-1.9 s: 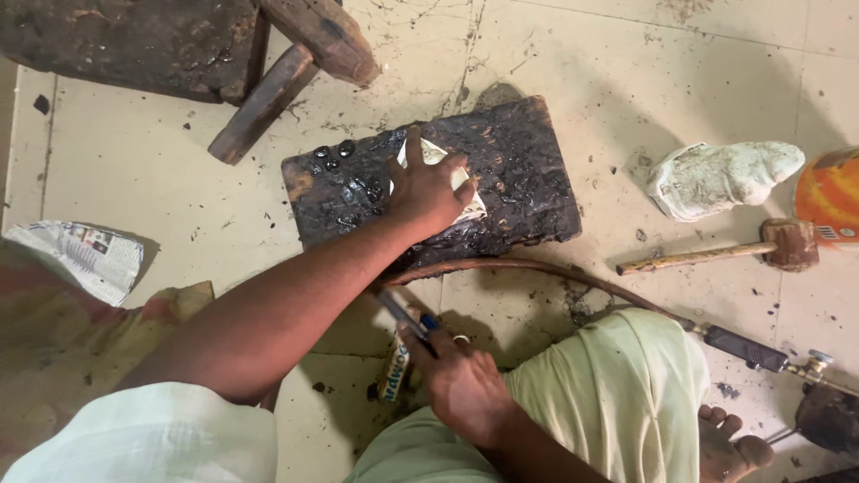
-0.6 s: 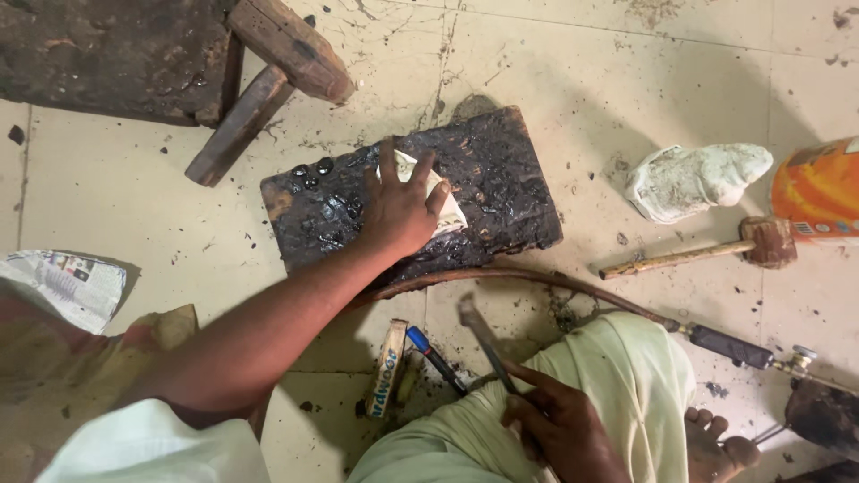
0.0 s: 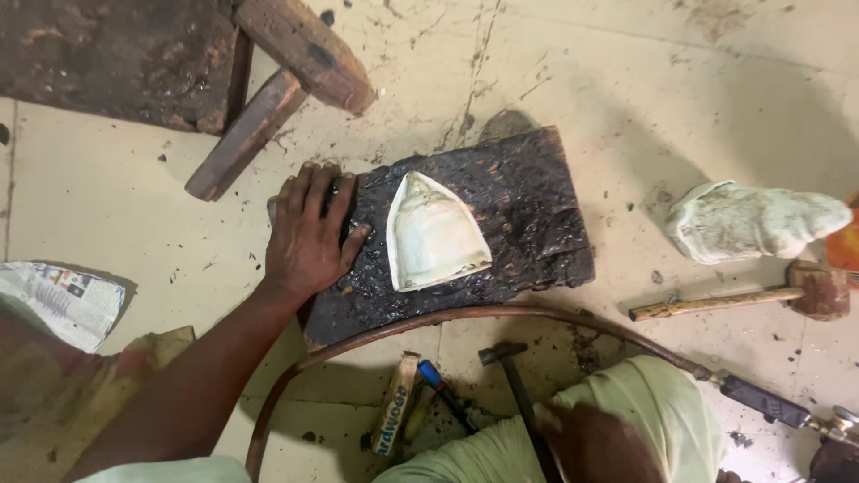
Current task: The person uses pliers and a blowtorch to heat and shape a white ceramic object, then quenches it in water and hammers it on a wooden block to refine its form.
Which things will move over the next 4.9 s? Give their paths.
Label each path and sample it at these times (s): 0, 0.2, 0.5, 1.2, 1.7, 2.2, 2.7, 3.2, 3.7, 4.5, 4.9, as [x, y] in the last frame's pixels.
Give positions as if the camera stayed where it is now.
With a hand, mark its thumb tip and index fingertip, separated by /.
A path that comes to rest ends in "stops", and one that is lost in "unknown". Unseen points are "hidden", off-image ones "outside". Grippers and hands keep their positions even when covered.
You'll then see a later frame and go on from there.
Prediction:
white pointed curved shell: [434, 236] [434, 236] [434, 236] [434, 236] [434, 236] [434, 236] [422, 227] [426, 226] [419, 224] [646, 316] outside
left hand: [364, 227]/[347, 175] [359, 227]/[350, 180] [358, 227]/[350, 182] [357, 228]/[349, 182] [357, 229]/[350, 182] [355, 229]/[350, 181] [355, 225]/[347, 178] [359, 222]/[352, 176] [360, 223]/[353, 175] [351, 220]/[341, 177] [534, 302]/[550, 272]
right hand: [541, 408]/[540, 390] [514, 308]/[519, 293] [481, 290]/[501, 264] [517, 314]/[542, 268] [432, 296]/[496, 213] [397, 264]/[467, 164] [405, 254]/[457, 175] [406, 250]/[474, 182] [403, 253]/[444, 163] [682, 333]/[679, 298] outside

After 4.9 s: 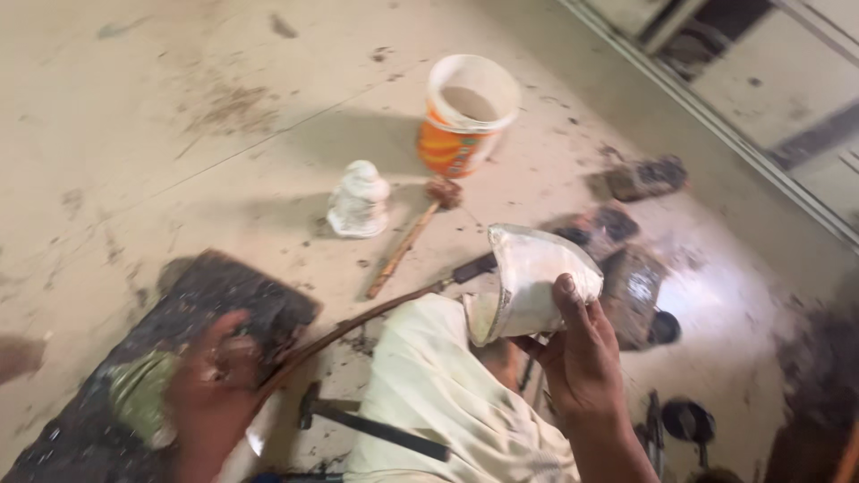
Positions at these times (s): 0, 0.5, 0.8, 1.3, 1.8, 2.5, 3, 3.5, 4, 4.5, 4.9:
white pointed curved shell: [534, 283] [717, 401] [755, 422] [759, 424] [739, 431] [738, 436] [703, 431] [710, 440] [719, 459] [673, 455] [642, 441]
left hand: [248, 354]/[242, 327] [614, 397]/[623, 380] [630, 402]/[647, 386] [628, 380]/[638, 369] [624, 373]/[634, 376] [614, 385]/[624, 395] [618, 374]/[617, 361] [652, 439]/[685, 392] [669, 476]/[697, 397] [602, 363]/[617, 389] [581, 353]/[608, 396]
right hand: [568, 281]/[552, 272] [735, 442]/[760, 417] [761, 460]/[807, 442] [794, 456]/[810, 428] [773, 455]/[783, 423] [798, 434]/[777, 400] [764, 436]/[750, 435] [700, 454]/[681, 446] [690, 439]/[670, 416] [698, 421]/[676, 400] [700, 415]/[652, 391]

